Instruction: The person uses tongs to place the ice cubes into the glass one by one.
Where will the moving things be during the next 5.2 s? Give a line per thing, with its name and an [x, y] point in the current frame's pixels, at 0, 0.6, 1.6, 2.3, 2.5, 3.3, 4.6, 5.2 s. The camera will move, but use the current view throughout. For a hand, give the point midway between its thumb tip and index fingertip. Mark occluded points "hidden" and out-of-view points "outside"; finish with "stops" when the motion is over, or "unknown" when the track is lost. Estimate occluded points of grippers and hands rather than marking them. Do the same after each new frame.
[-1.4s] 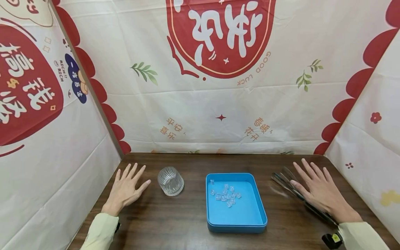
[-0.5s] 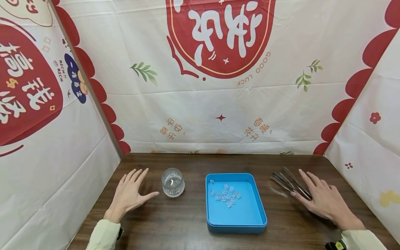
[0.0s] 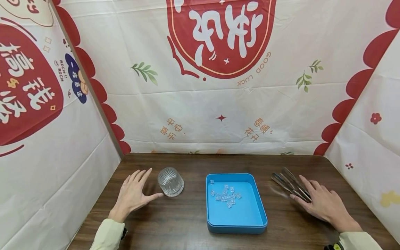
left hand: [163, 181] [166, 180] [174, 182] [180, 181] [180, 180] [183, 181] stops

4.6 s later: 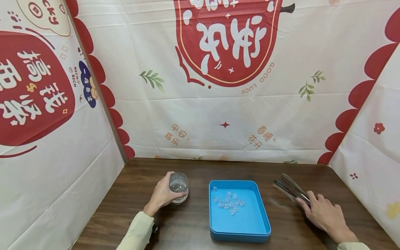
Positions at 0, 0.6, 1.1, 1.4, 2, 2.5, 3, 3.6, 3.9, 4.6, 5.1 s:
ribbed clear glass: [179, 187] [179, 187] [179, 187] [179, 187] [184, 193] [187, 197] [190, 200] [193, 203] stops
metal tongs: [304, 200] [302, 198] [301, 198] [302, 198] [298, 197] [294, 194] [288, 193] [281, 192] [278, 193] [269, 194] [264, 197]
left hand: [187, 183] [187, 183] [186, 184] [186, 184] [191, 190] [195, 193] [198, 196] [201, 199] [203, 200] stops
right hand: [309, 196] [306, 194] [305, 195] [305, 195] [302, 193] [297, 192] [291, 192] [282, 192] [279, 192] [270, 193] [263, 196]

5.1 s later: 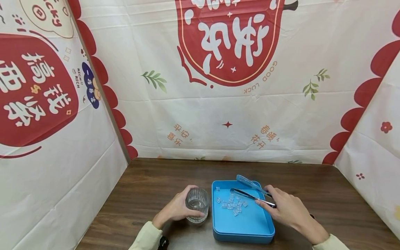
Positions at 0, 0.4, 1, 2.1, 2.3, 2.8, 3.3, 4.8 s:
metal tongs: [267, 197] [263, 199] [260, 199] [249, 197] [248, 197] stops
right hand: [266, 196] [261, 198] [257, 199] [247, 199] [247, 199] [245, 198] stops

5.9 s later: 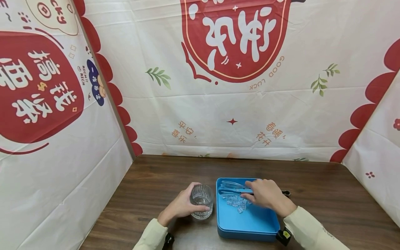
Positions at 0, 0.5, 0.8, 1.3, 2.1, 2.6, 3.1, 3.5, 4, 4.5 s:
clear ice cube: hidden hidden hidden hidden [225, 193] [225, 189] [225, 187] stops

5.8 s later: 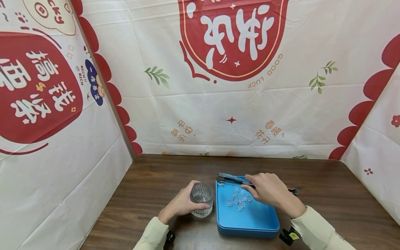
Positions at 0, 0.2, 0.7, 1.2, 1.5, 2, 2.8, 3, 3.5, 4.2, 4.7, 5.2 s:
metal tongs: [255, 184] [250, 183] [241, 185] [238, 186] [238, 187] [245, 185] [257, 184] [259, 185] [257, 191] [256, 196] stops
clear ice cube: [221, 183] [216, 183] [206, 186] [204, 189] hidden hidden hidden hidden hidden hidden hidden hidden
right hand: [252, 188] [248, 188] [238, 190] [235, 190] [234, 188] [242, 185] [252, 183] [254, 184] [253, 191] [252, 201] stops

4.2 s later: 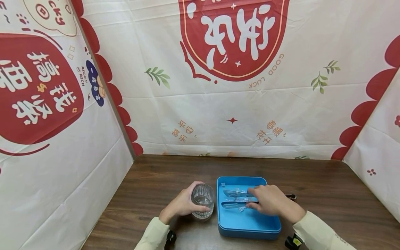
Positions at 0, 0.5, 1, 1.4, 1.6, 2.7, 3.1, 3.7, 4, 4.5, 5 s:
metal tongs: [257, 197] [256, 199] [257, 199] [257, 199] [257, 199] [258, 194] [259, 191] [259, 188] [258, 187] [254, 184] [246, 183]
clear ice cube: [230, 205] [229, 205] [229, 204] [228, 203] [228, 203] [228, 195] [227, 192] [226, 189] [224, 187] [220, 184] [212, 186]
right hand: [254, 202] [253, 204] [255, 204] [255, 205] [255, 205] [255, 198] [256, 196] [254, 191] [253, 189] [250, 188] [243, 188]

